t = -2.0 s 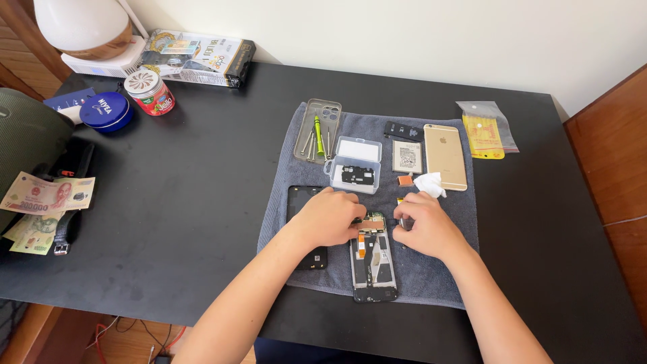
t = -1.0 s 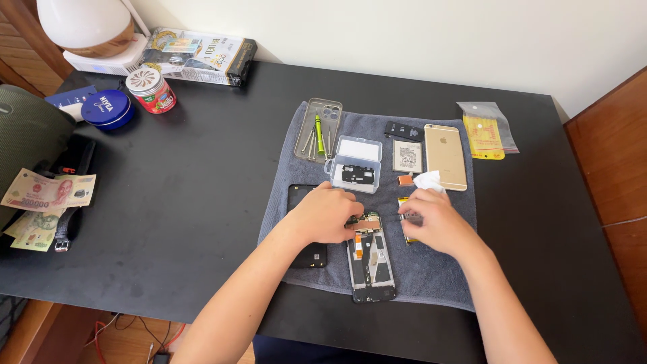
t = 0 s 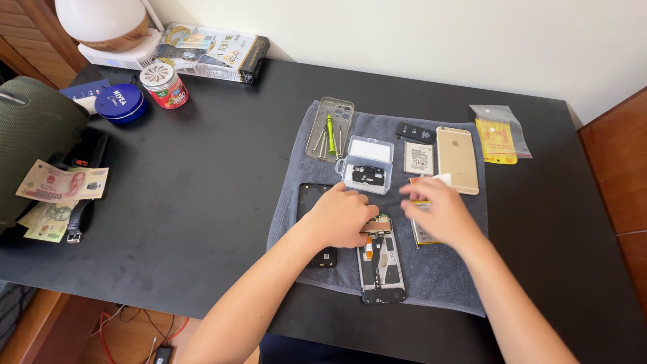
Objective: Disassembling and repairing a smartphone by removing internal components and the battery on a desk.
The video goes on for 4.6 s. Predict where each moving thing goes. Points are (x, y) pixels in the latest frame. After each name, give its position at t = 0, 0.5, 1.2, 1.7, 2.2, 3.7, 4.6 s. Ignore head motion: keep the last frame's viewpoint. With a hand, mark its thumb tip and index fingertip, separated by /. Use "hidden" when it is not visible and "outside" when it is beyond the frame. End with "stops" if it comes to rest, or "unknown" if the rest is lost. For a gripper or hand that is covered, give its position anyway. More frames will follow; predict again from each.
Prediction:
green motherboard with copper strip: (376, 224) (381, 223) (379, 219) (380, 214) (382, 213) (363, 175) (365, 175)
thin metal screwdriver: (416, 228) (416, 229) (414, 231) (415, 228) (417, 226) (419, 195) hidden
left hand: (362, 234)/(366, 219) (367, 237)/(369, 220) (368, 228)/(366, 218) (361, 213)/(357, 214) (366, 206)/(357, 213) (352, 203)/(347, 204) (357, 246)/(396, 238)
right hand: (406, 207)/(402, 195) (399, 237)/(395, 218) (398, 226)/(395, 227) (403, 213)/(401, 215) (404, 215)/(403, 219) (401, 195)/(400, 196) (425, 236)/(410, 234)

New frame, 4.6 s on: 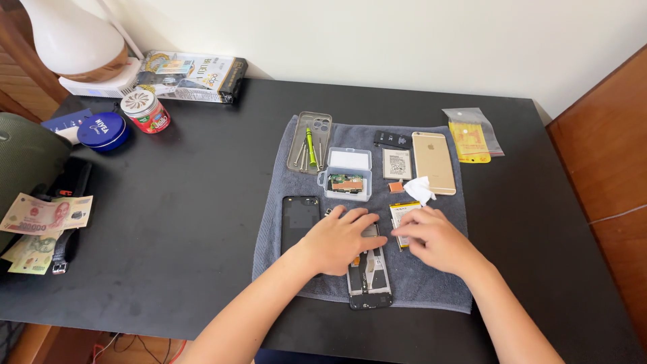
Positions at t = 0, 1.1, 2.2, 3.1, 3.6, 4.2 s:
thin metal screwdriver: hidden (412, 223) (435, 233) (433, 232) hidden hidden
left hand: (345, 253)/(382, 243) (355, 276)/(357, 238) (371, 281)/(366, 244) stops
right hand: (411, 239)/(396, 239) (416, 228)/(412, 224) (437, 230)/(430, 232) (438, 229)/(427, 226) (420, 228)/(411, 230) (419, 231)/(407, 228)

